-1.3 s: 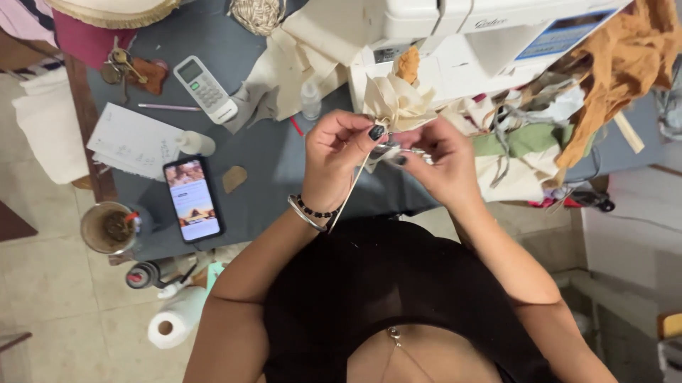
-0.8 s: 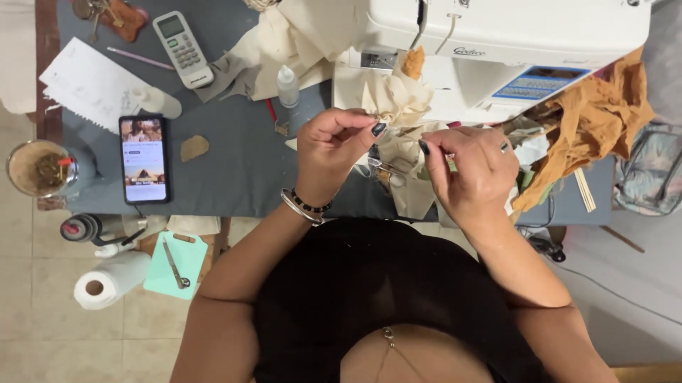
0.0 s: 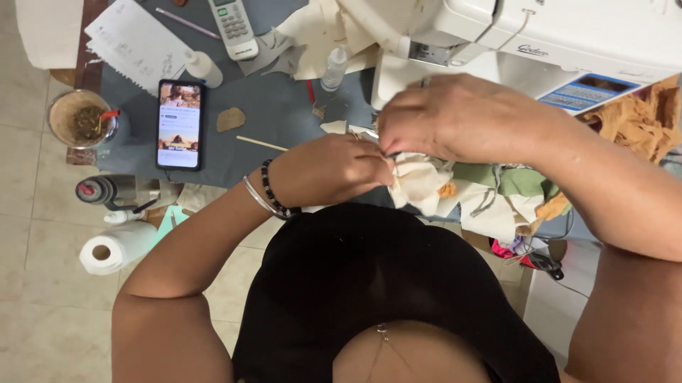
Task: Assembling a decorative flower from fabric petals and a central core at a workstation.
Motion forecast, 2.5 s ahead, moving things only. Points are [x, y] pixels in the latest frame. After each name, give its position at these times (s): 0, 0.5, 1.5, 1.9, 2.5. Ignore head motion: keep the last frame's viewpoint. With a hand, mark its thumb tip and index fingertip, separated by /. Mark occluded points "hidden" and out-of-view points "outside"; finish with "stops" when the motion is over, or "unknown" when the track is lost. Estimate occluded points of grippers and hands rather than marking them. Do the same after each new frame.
cream fabric flower with orange core on a stick: [416, 179] [419, 168] [437, 194] [445, 200] [447, 209]
left hand: [383, 182]/[382, 180] [387, 165]/[389, 159] [396, 177]/[400, 187] [411, 198]/[419, 200] [407, 187]/[414, 186]
right hand: [399, 149]/[393, 149] [421, 146]/[399, 141] [458, 178]/[432, 164] [451, 175]/[439, 167] [445, 193]/[433, 185]

